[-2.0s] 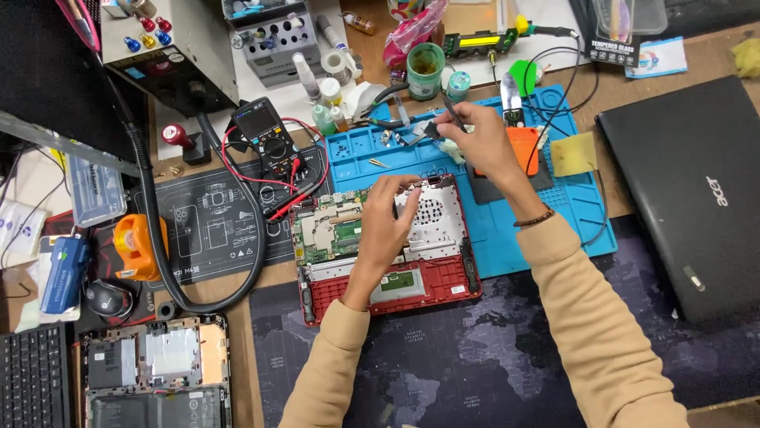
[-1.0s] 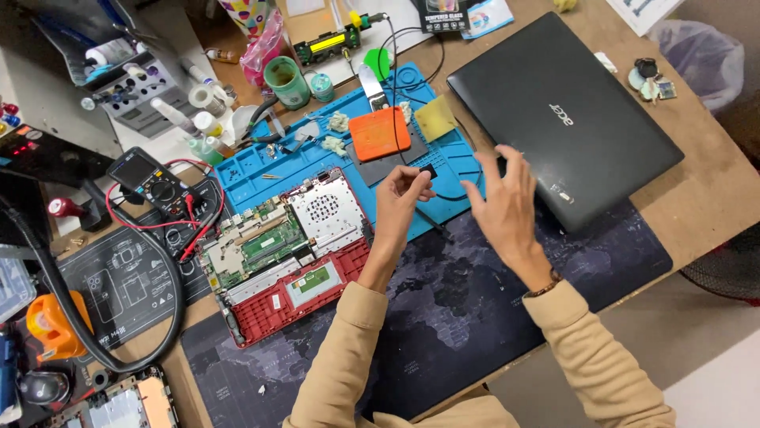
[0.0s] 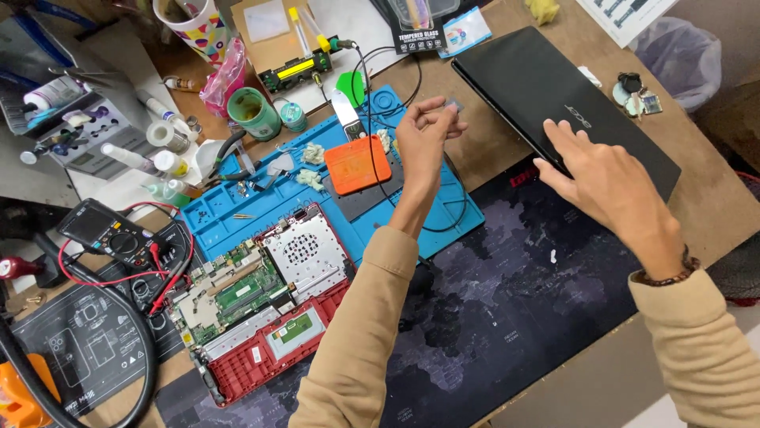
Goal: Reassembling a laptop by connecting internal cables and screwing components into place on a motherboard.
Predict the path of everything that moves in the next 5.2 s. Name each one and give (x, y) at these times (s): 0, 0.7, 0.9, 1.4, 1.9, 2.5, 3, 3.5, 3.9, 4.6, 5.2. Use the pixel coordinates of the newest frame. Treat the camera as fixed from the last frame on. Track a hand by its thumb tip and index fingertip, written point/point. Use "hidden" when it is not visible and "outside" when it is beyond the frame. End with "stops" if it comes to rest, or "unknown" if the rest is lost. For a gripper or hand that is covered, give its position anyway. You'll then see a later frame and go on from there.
thin black USB cable: (387, 197) (388, 184) stops
left hand: (452, 106)/(445, 100) (470, 73)/(464, 70) (471, 75)/(463, 73) (472, 73)/(465, 70) (482, 63)/(472, 61) (475, 72)/(467, 72) (472, 65)/(473, 62) (473, 67)/(453, 28) (477, 70)/(474, 35) (476, 76)/(465, 37) (479, 76)/(466, 37)
right hand: (539, 169)/(548, 125) (553, 160)/(563, 113) (552, 161)/(562, 115) (550, 164)/(560, 113) (552, 160)/(563, 113) (546, 167)/(556, 117) (550, 164)/(559, 115) (553, 162)/(563, 114) (554, 167)/(564, 118) (551, 168)/(560, 118) (548, 162)/(561, 118)

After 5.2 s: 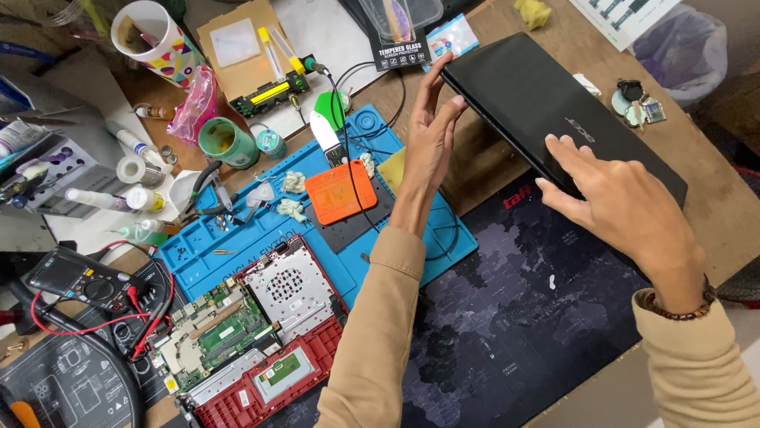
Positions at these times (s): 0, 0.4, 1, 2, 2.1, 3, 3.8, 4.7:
black Acer laptop: (563, 121) (556, 128) (555, 135) (558, 133) (557, 132) (558, 131) stops
thin black USB cable: (367, 216) (367, 220) (389, 240) (397, 255) (398, 255) (407, 259) (415, 260) (418, 262)
left hand: (461, 99)/(446, 57) (446, 110)/(435, 69) (362, 156)/(375, 154) (441, 114)/(437, 112) (442, 111)/(438, 112) (448, 106)/(446, 108) (452, 112)/(437, 72) (455, 108)/(437, 69)
right hand: (540, 191)/(552, 144) (523, 204)/(534, 151) (520, 205)/(531, 155) (525, 204)/(537, 156) (526, 205)/(537, 156) (528, 203)/(539, 152) (529, 204)/(542, 152) (531, 199)/(545, 148)

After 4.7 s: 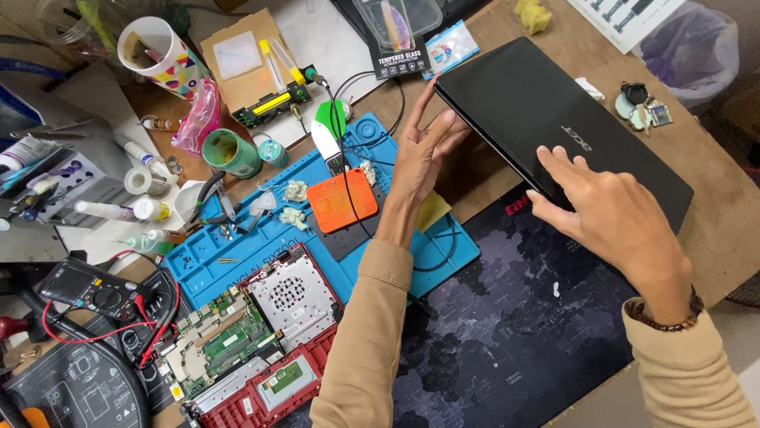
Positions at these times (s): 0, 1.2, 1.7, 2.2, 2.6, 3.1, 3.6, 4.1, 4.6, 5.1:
black Acer laptop: (563, 133) (553, 155) (546, 154) stops
thin black USB cable: (418, 269) (391, 272) stops
left hand: (453, 115)/(435, 76) (419, 160)/(422, 143) (361, 271)/(373, 247) (334, 328)/(346, 302) (352, 317)/(361, 292) (356, 324)/(365, 294) (346, 334)/(352, 306) (342, 328)/(348, 296) (290, 335)/(294, 310) (193, 342)/(188, 319)
right hand: (532, 206)/(545, 153) (492, 221)/(501, 184) (485, 226)/(494, 190) (426, 162)/(430, 121) (427, 157)/(431, 119) (432, 151)/(436, 118) (423, 156)/(430, 122) (429, 151)/(430, 121) (414, 161)/(426, 126) (278, 275)/(267, 266)

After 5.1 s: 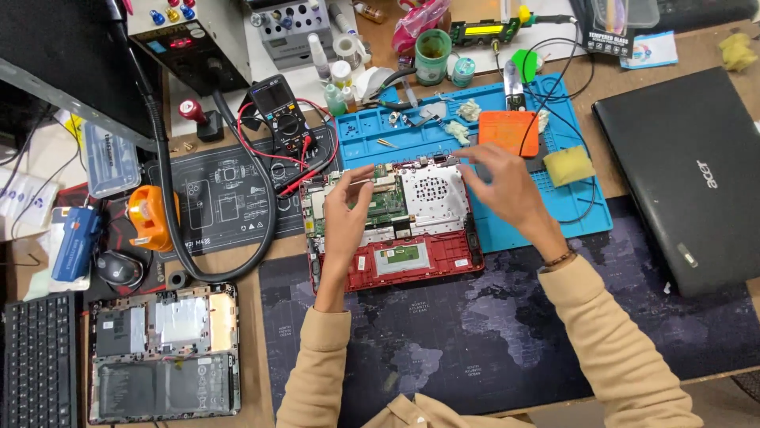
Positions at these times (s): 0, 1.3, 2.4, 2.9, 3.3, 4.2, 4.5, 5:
black screwdriver: (532, 228) (532, 228) (520, 213) (517, 214) (506, 217) (511, 234) (511, 216) (391, 234)
left hand: (370, 184)/(374, 164) (320, 222)/(323, 202) (319, 229)/(321, 210) (316, 231)/(319, 213) (315, 247)/(320, 228) (324, 257)/(330, 241) (348, 237)/(354, 225) (390, 229)/(390, 219)
right hand: (459, 164)/(452, 153) (464, 205)/(475, 186) (521, 219)/(523, 204) (520, 218)/(522, 207) (495, 214)/(500, 200) (430, 220)/(424, 212) (517, 226)/(519, 209) (402, 240)/(399, 213)

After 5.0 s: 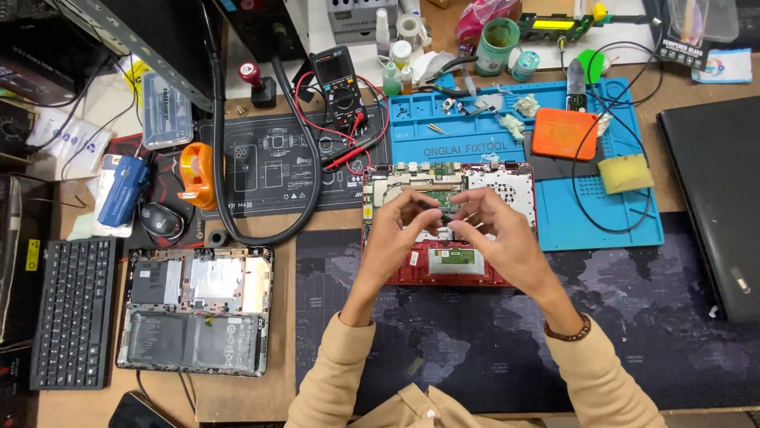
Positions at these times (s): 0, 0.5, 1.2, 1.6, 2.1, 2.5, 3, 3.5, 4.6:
black screwdriver: (449, 214) (415, 157) hidden hidden hidden hidden hidden hidden hidden
left hand: (441, 212)/(442, 202) (375, 174)/(388, 181) (372, 54)/(379, 68) (351, 25)/(359, 38) (340, 1)/outside outside (343, 0)/outside outside (373, 200)/(370, 194)
right hand: (451, 225)/(451, 197) (449, 151)/(440, 145) outside outside (359, 11)/outside outside (365, 9)/outside outside (385, 216)/(375, 216)

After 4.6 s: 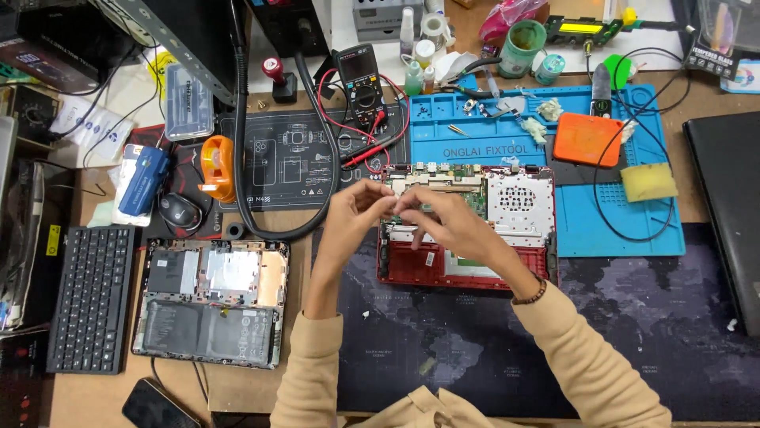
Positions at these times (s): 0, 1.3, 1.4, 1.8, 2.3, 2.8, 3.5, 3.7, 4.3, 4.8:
silver precision screwdriver: (400, 213) (432, 222) (432, 223) (431, 224) (472, 224) (470, 237) (479, 236) (475, 238) (490, 234) (510, 235)
left hand: (395, 199)/(392, 192) (396, 226)/(398, 221) (397, 227)/(398, 220) (390, 231)/(394, 220) (402, 238)/(405, 233) (421, 250)/(419, 249) (428, 249)/(426, 248) (428, 250)/(427, 248) (436, 240)/(434, 240) (433, 241)/(440, 236)
right hand: (408, 215)/(397, 214) (413, 233)/(411, 226) (412, 234)/(410, 228) (411, 236)/(409, 231) (451, 234)/(447, 226) (451, 244)/(452, 237) (461, 243)/(462, 237) (457, 245)/(459, 240) (469, 238)/(471, 233) (487, 241)/(491, 234)

